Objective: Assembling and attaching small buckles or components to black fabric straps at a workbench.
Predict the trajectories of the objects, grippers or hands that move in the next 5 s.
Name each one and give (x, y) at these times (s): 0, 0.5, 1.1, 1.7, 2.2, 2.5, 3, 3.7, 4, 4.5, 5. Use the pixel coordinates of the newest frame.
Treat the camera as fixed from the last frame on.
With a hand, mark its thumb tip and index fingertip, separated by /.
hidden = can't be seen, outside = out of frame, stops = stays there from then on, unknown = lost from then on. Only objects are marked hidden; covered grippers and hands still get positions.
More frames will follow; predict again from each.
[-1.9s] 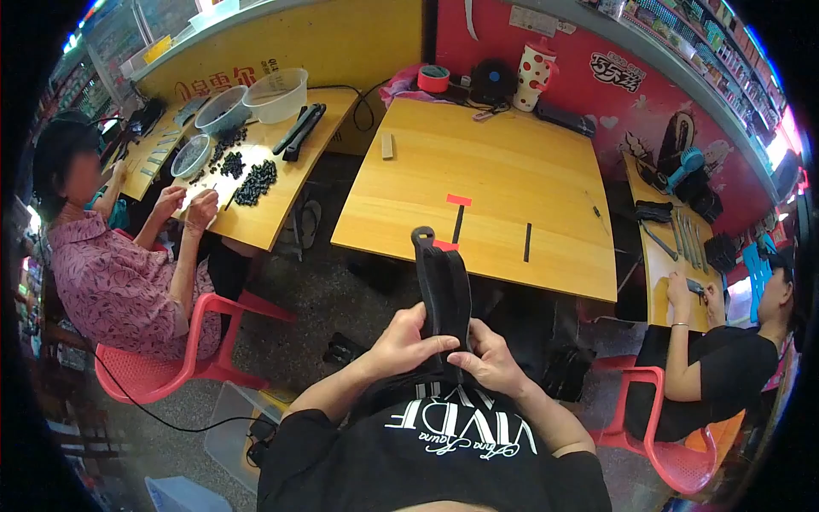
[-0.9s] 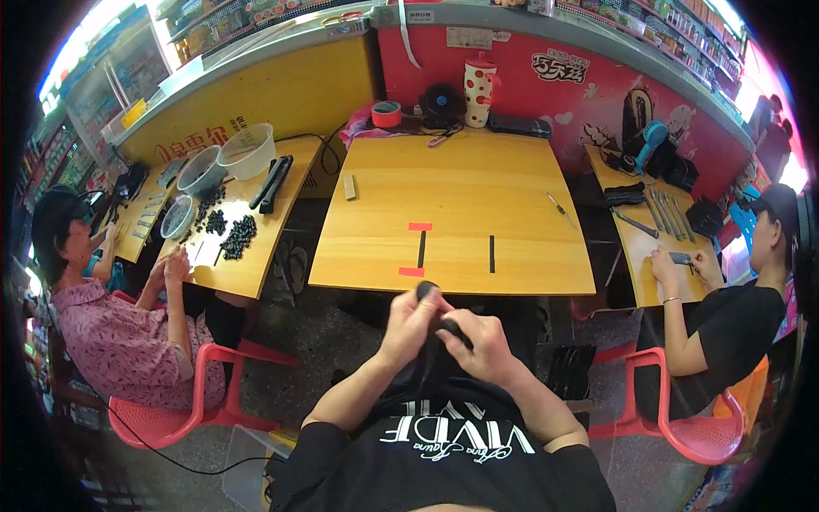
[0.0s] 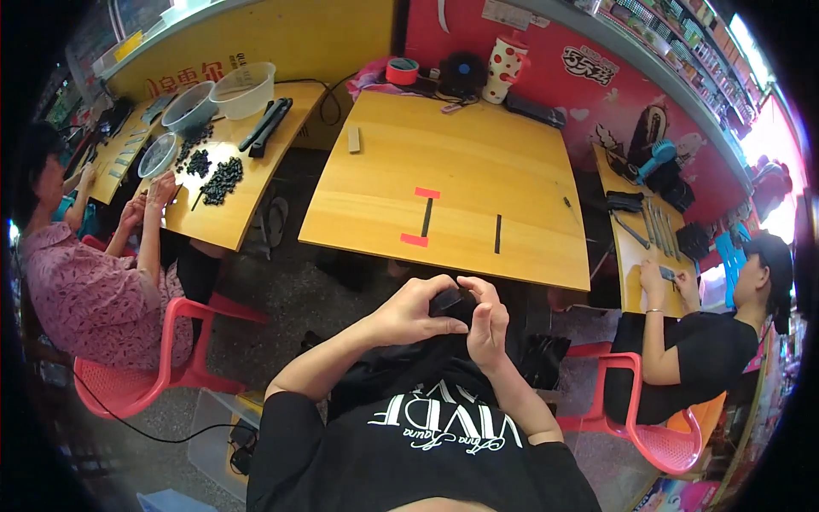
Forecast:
bundle of black fabric straps: (450, 303) (424, 316) (429, 329) (326, 338) (313, 337) (334, 311) (289, 303) (302, 316) (295, 320) hidden hidden
small thin pick tool: (566, 200) (566, 200) (566, 200) (566, 200) (566, 200) (566, 200) (566, 200) (565, 190) (549, 190) (565, 186) (567, 263)
left hand: (465, 329)/(466, 296) (427, 316)/(417, 301) (389, 348)/(396, 328) (332, 332)/(319, 327) (317, 329)/(312, 325) (331, 328)/(321, 314) (301, 319)/(286, 292) (307, 315)/(300, 320) (298, 316)/(288, 326) (294, 318)/(289, 319) (308, 318)/(300, 320)
right hand: (484, 305)/(462, 280) (478, 324)/(477, 303) (457, 330)/(461, 298) (425, 329)/(424, 322) (419, 328)/(418, 318) (345, 349)/(335, 303) (310, 348)/(310, 308) (555, 202)/(561, 195) (552, 202)/(550, 200) (567, 199)/(567, 196) (565, 270)/(573, 265)

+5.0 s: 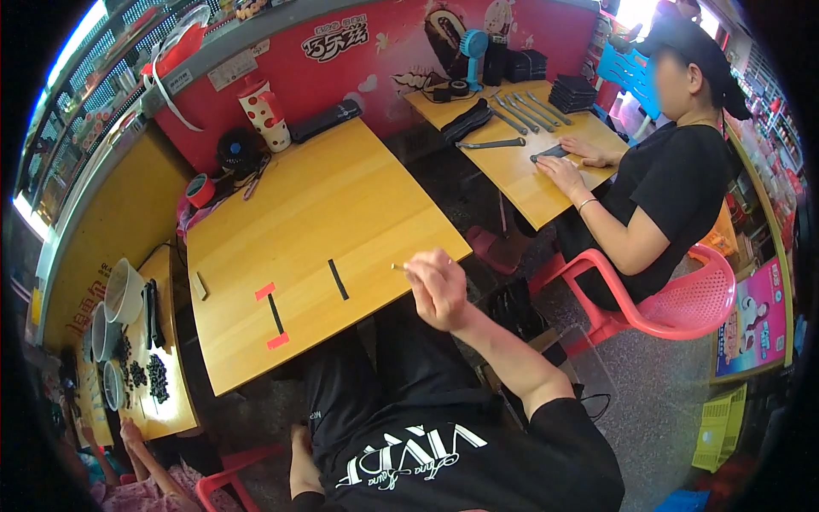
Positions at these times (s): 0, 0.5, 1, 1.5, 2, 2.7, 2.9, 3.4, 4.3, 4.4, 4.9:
black fabric strap: hidden (301, 423) (406, 361) (417, 341) (438, 351) (429, 342) (424, 354) (416, 360) (424, 342) (422, 341) (387, 347)
small thin pick tool: (403, 268) (430, 365) (445, 308) hidden hidden hidden hidden hidden (486, 307) (491, 302) hidden
left hand: (304, 426)/(301, 431) (319, 426)/(318, 423) (437, 357)/(435, 363) (406, 368)/(405, 375) (427, 372)/(412, 374) (401, 364)/(413, 371) (406, 369)/(401, 377) (387, 351)/(384, 353) (390, 365)/(394, 359) (386, 371)/(391, 364) (335, 335)/(360, 333)
right hand: (411, 271)/(411, 264) (424, 355)/(427, 358) (449, 313)/(444, 309) (425, 329)/(443, 324) (431, 329)/(442, 326) (442, 339)/(458, 329) (438, 345)/(455, 339) (439, 380)/(450, 362) (472, 306)/(471, 321) (474, 303)/(472, 318) (444, 346)/(441, 358)

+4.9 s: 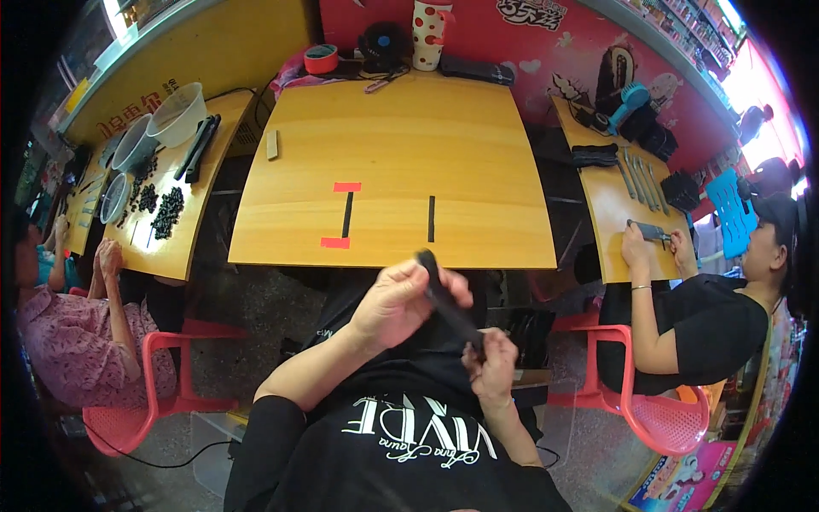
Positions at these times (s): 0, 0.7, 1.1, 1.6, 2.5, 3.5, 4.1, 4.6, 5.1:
black fabric strap: (449, 307) (458, 374) (465, 366) (452, 378) (448, 344) (444, 313) (423, 324) stops
small thin pick tool: hidden hidden hidden hidden hidden (499, 311) (463, 308) stops
left hand: (429, 272)/(450, 283) (444, 378)/(432, 390) (451, 378)/(452, 366) (423, 398)/(425, 393) (440, 354)/(439, 328) (459, 333)/(459, 318) (444, 307)/(453, 310) unknown
right hand: (486, 333)/(476, 341) (452, 399)/(482, 363) (458, 389)/(490, 361) (471, 403)/(497, 367) (470, 320)/(458, 343) (485, 319)/(485, 309) (472, 320)/(470, 310) stops

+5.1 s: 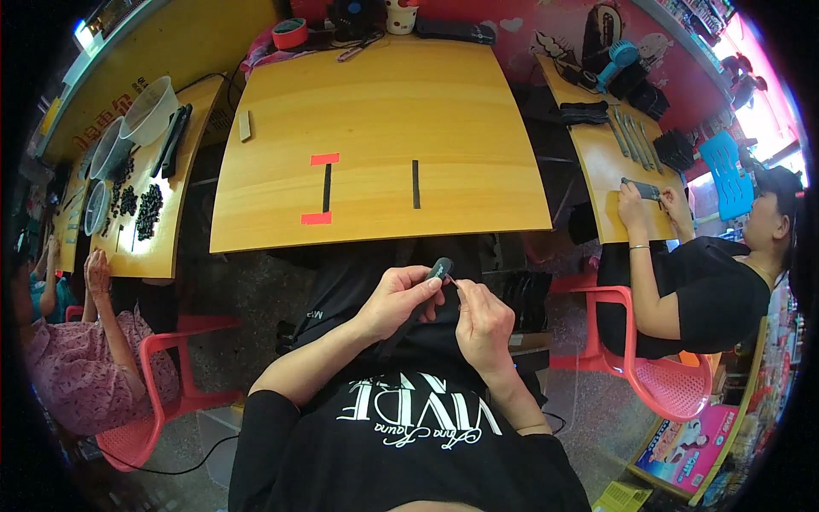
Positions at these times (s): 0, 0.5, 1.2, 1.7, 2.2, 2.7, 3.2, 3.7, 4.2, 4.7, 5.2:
black fabric strap: (418, 297) (419, 296) (434, 287) (432, 302) (424, 300) (436, 274) (408, 308) (406, 310) stops
small thin pick tool: (454, 283) (454, 283) (457, 291) (455, 302) hidden hidden hidden hidden (438, 264) (437, 274) (439, 275)
left hand: (437, 280)/(450, 283) (440, 282)/(449, 287) (443, 297)/(437, 300) (430, 313)/(421, 314) (424, 312)/(412, 307) (431, 285)/(435, 266) (431, 278)/(444, 292) (424, 277)/(434, 282) (401, 258)/(423, 266) unknown
right hand: (463, 293)/(462, 284) (462, 297)/(461, 284) (460, 293)/(462, 276) (459, 303)/(453, 273) (467, 304)/(438, 280) (439, 280)/(451, 275) (442, 289)/(464, 294) (430, 292)/(455, 305) (420, 291)/(453, 277) (415, 293)/(450, 282) (418, 287)/(453, 285)

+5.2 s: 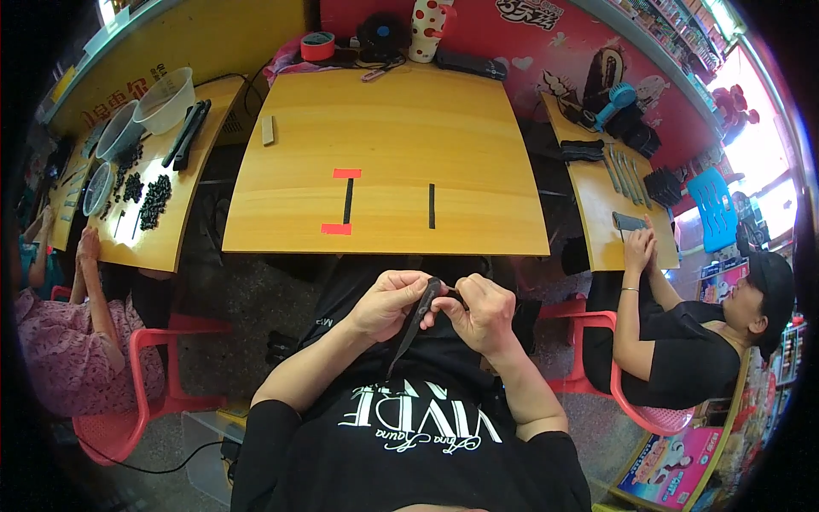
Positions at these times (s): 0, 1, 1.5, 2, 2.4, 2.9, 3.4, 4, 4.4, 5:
black fabric strap: (415, 320) (414, 320) (416, 322) (400, 320) (403, 316) (393, 320) (404, 322) stops
small thin pick tool: (452, 289) (451, 289) (451, 290) (498, 295) (534, 298) (573, 300) (518, 302) (436, 301) (441, 291) (439, 286)
right hand: (433, 299)/(463, 299) (432, 296)/(461, 300) (435, 299)/(463, 303) (431, 298)/(456, 303) (515, 310)/(493, 313) (571, 311)/(557, 315) (487, 301)/(487, 287) (434, 300)/(441, 283) (451, 304)/(448, 285) (452, 308)/(449, 283)

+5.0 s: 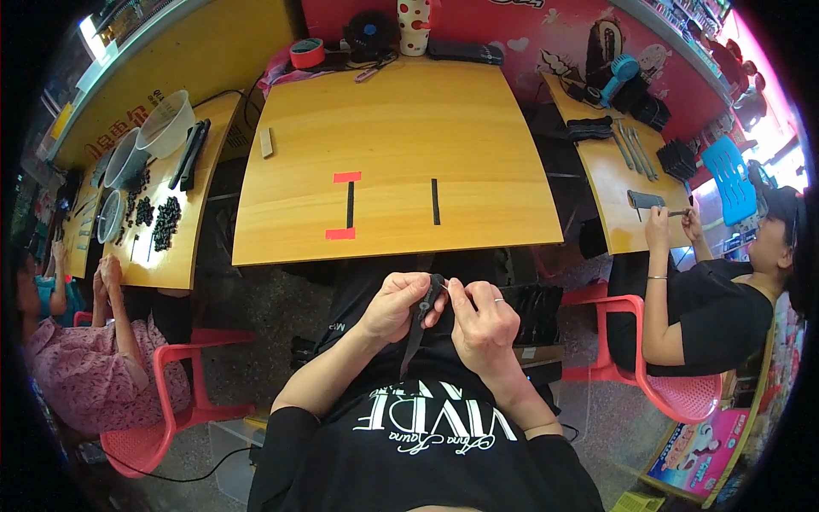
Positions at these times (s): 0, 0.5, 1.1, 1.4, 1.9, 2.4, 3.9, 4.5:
black fabric strap: (418, 323) (421, 321) (425, 328) (428, 321) (430, 313) (253, 204) (462, 78) (462, 78)
black fabric strap: hidden hidden hidden hidden hidden hidden (344, 259) (351, 276)
small thin pick tool: (447, 284) (455, 289) (453, 295) (452, 298) hidden hidden (475, 117) (416, 219)
left hand: (422, 275)/(447, 290) (438, 282)/(449, 296) (441, 284)/(444, 296) (437, 272)/(440, 290) (428, 276)/(439, 289) (191, 181)/(211, 178) (320, 202)/(351, 219) (356, 214)/(373, 217)
right hand: (462, 306)/(456, 281) (461, 298)/(464, 288) (447, 301)/(477, 305) (443, 302)/(474, 306) (434, 311)/(475, 310) (467, 437)/(510, 402) (466, 122)/(473, 123) (416, 227)/(412, 223)

